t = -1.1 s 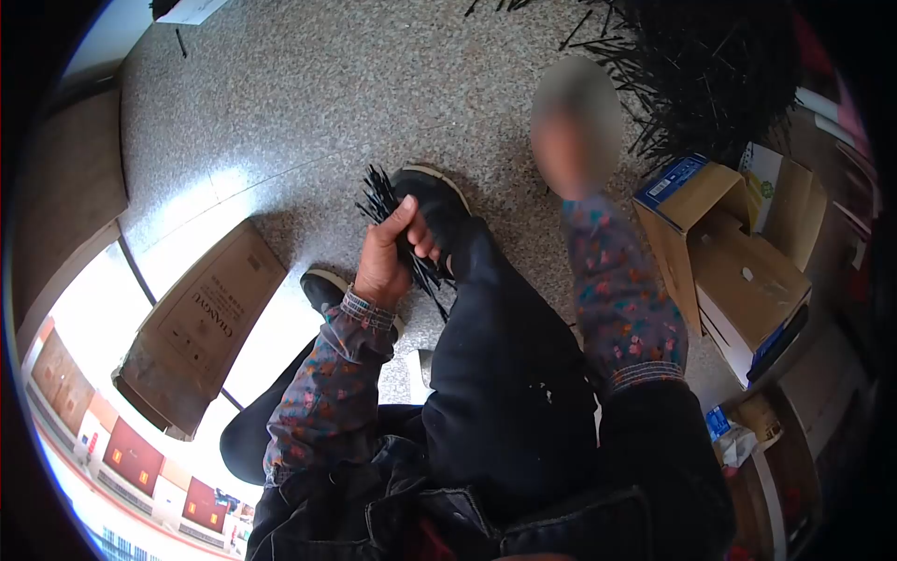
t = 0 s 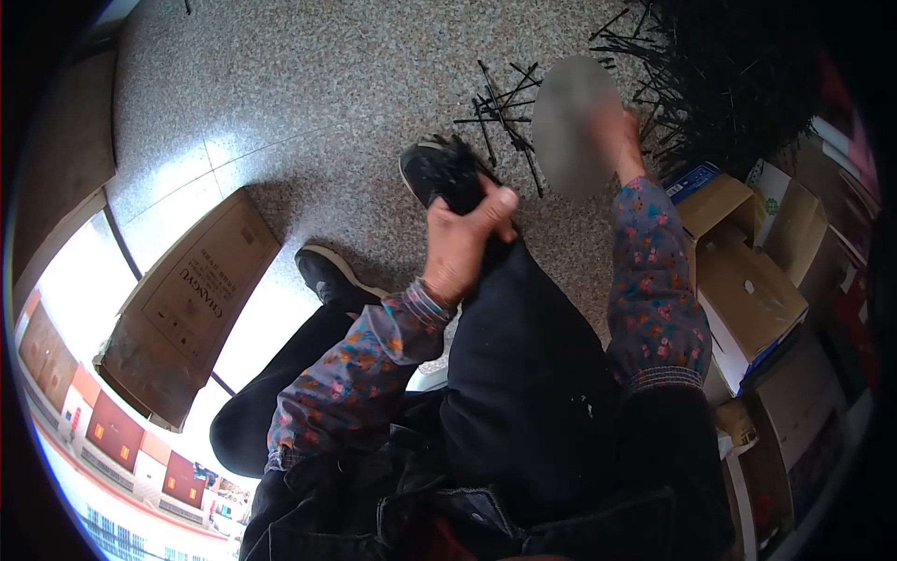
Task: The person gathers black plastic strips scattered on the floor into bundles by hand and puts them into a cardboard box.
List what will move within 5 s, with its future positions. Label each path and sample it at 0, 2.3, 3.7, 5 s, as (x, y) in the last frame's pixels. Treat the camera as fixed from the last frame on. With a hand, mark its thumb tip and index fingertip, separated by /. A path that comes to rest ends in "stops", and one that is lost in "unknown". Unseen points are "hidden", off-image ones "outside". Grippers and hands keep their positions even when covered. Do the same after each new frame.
bundle of black plastic strips: (461, 187) (202, 373) (206, 367) (208, 366)
left hand: (503, 188)/(488, 187) (228, 381)/(225, 371) (233, 372)/(231, 366) (234, 372)/(233, 367)
right hand: (587, 112)/(591, 116) (586, 81)/(591, 73) (548, 90)/(559, 88) (591, 121)/(587, 108)

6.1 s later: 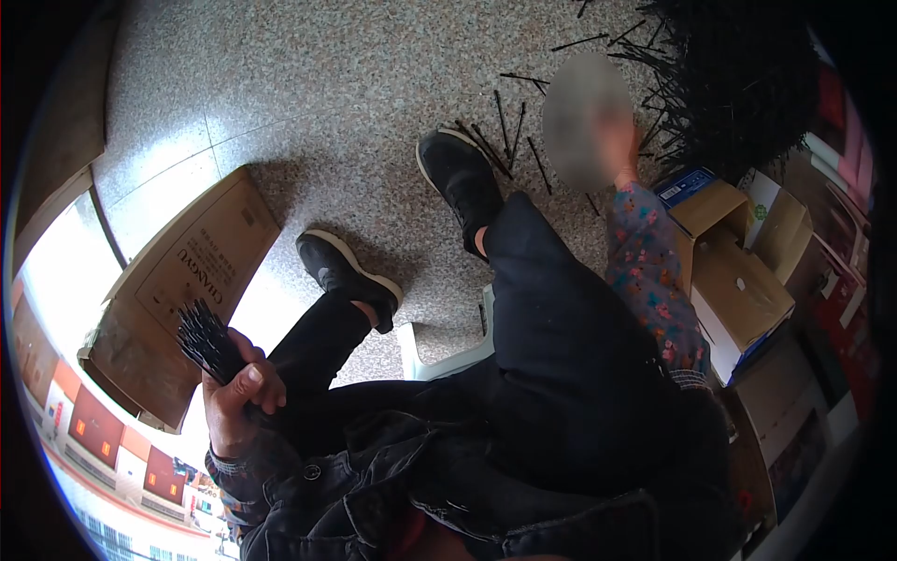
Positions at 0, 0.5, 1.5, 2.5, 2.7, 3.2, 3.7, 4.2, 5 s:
smaller bundle of black plastic strips: hidden hidden hidden (533, 114) (531, 119) (511, 131) (546, 115) (535, 130) (642, 162)
right hand: (596, 110)/(598, 111) (599, 91)/(601, 91) (558, 116)/(560, 104) (519, 120)/(529, 110) (520, 126)/(526, 111) (506, 137)/(513, 130) (528, 123)/(533, 129) (527, 130)/(536, 126) (636, 150)/(635, 158)

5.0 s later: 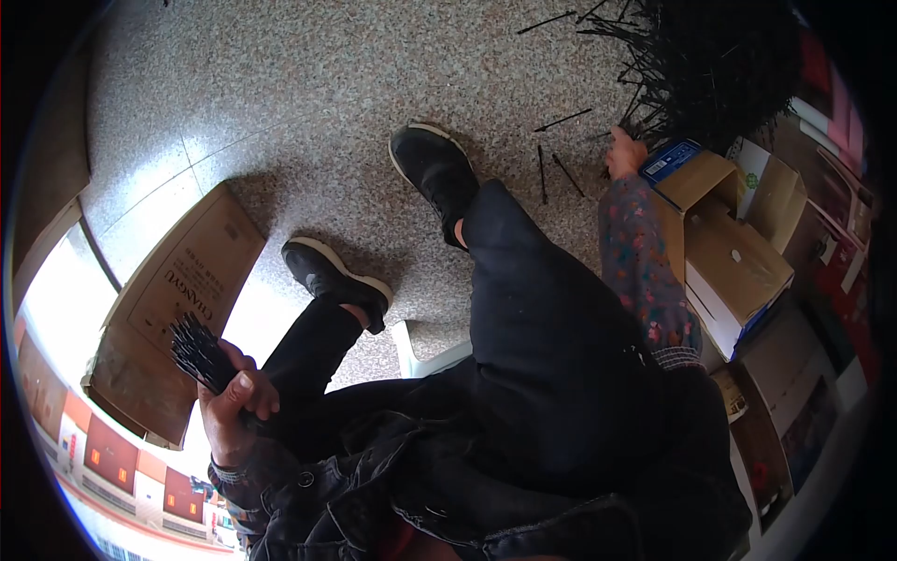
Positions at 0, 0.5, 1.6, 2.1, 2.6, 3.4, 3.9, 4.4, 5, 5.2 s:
bundle of black plastic strips: (214, 367) (215, 367) (234, 380) (275, 468) outside (317, 526) (213, 543) (216, 447) (207, 438) (191, 435)
smaller bundle of black plastic strips: (624, 139) (573, 169) (603, 256) (550, 298) (582, 233) (605, 179) (610, 126) (657, 99) (547, 106) (592, 113)
left hand: (247, 373)/(240, 364) (247, 372)/(241, 363) (268, 372)/(259, 363) (291, 437)/(293, 445) outside (365, 518)/(347, 487) outside/(271, 523) (305, 520)/(268, 448) (287, 504)/(254, 433) (270, 509)/(238, 438)
right hand: (617, 127)/(616, 135) (561, 172)/(571, 166) (590, 259)/(589, 258) (546, 298)/(547, 288) (569, 233)/(567, 237) (590, 178)/(593, 178) (606, 133)/(616, 120) (642, 95)/(657, 96) (544, 120)/(553, 102) (573, 109)/(583, 106)

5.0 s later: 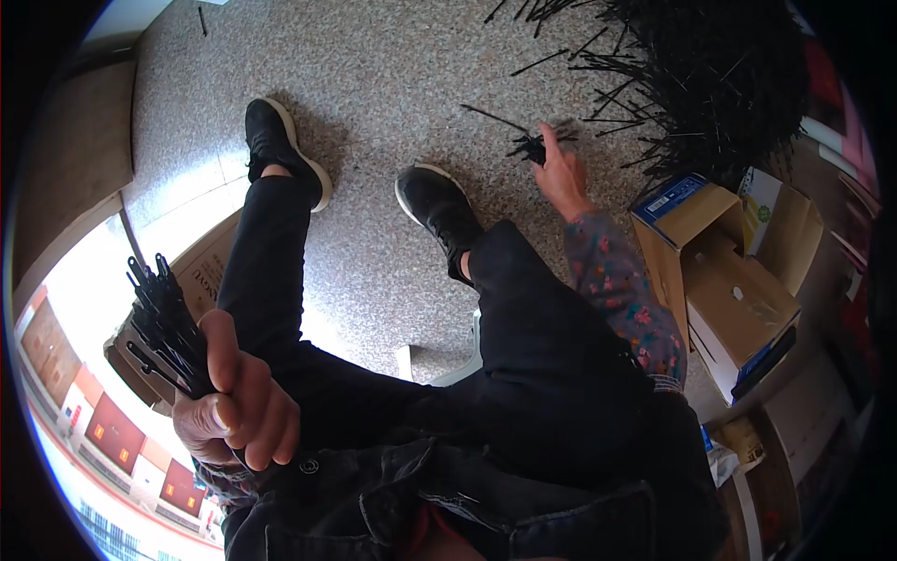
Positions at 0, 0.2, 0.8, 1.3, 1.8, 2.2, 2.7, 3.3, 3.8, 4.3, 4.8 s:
bundle of black plastic strips: (185, 353) (177, 355) (179, 353) (177, 353) (172, 357) (172, 354) (168, 356) (160, 356) (168, 349) (184, 331) (168, 346)
smaller bundle of black plastic strips: (541, 146) (586, 150) (614, 139) (591, 126) (573, 135) (523, 149) (534, 154) (466, 116) (557, 78) (571, 92) (577, 138)
left hand: (216, 406)/(215, 364) (208, 413)/(206, 369) (207, 409)/(208, 368) (210, 412)/(207, 367) (208, 422)/(204, 376) (208, 419)/(205, 374) (205, 423)/(201, 374) (193, 420)/(192, 376) (196, 397)/(196, 361) (208, 373)/(208, 342) (198, 396)/(198, 361)
right hand: (537, 159)/(547, 141) (567, 148)/(579, 144) (607, 138)/(618, 137) (579, 124)/(589, 129) (562, 135)/(571, 135) (529, 154)/(523, 131) (532, 166)/(538, 151) (457, 127)/(464, 118) (553, 87)/(556, 67) (581, 102)/(581, 82) (551, 135)/(561, 140)

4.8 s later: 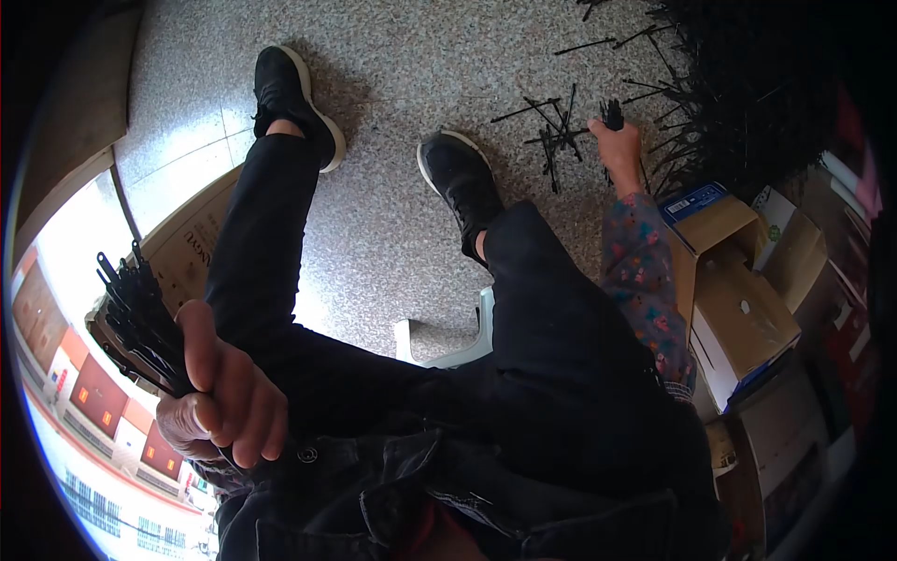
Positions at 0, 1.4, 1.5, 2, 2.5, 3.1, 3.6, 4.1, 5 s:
smaller bundle of black plastic strips: (612, 129) (613, 98) (638, 135) (603, 147) (581, 140) (620, 165) (626, 182) (570, 211) (561, 158)
right hand: (587, 121)/(595, 127) (592, 87)/(589, 98) (619, 118)/(617, 130) (584, 150)/(593, 138) (593, 152)/(568, 114) (615, 174)/(622, 166) (619, 193)/(624, 183) (564, 214)/(562, 201) (568, 152)/(534, 139)

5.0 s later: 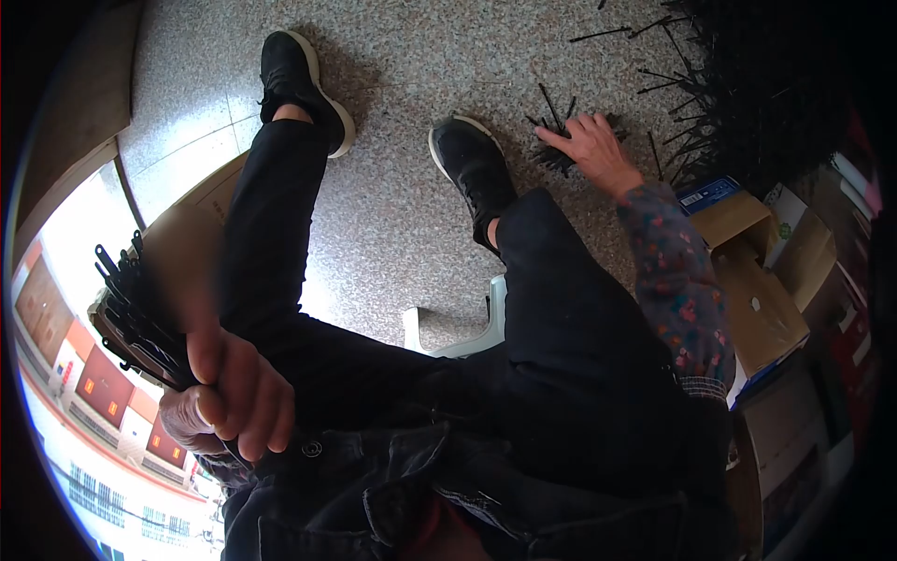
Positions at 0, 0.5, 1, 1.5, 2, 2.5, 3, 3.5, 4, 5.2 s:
bundle of black plastic strips: (160, 344) (159, 341) (167, 343) (181, 387) (169, 367) (152, 350) (133, 378) (195, 323) (206, 345) (282, 452)
smaller bundle of black plastic strips: (576, 146) (576, 138) (587, 131) (572, 143) (339, 504) (365, 504) (399, 445) (506, 501) (310, 423) (290, 437)
left hand: (202, 407)/(197, 350) (202, 406)/(197, 354) (205, 397)/(201, 349) (207, 397)/(223, 374) (184, 403)/(211, 372) (128, 350)/(158, 347) (143, 404)/(157, 371) (221, 343)/(241, 312) (221, 374)/(252, 334) (305, 500)/(336, 451)
right hand: (582, 140)/(549, 126) (576, 137)/(567, 123) (568, 141)/(569, 147) (550, 144)/(537, 140) (325, 490)/(318, 428) (301, 469)/(313, 412) (322, 419)/(349, 372) (314, 451)/(323, 361) (197, 422)/(202, 331) (152, 501)/(197, 279)

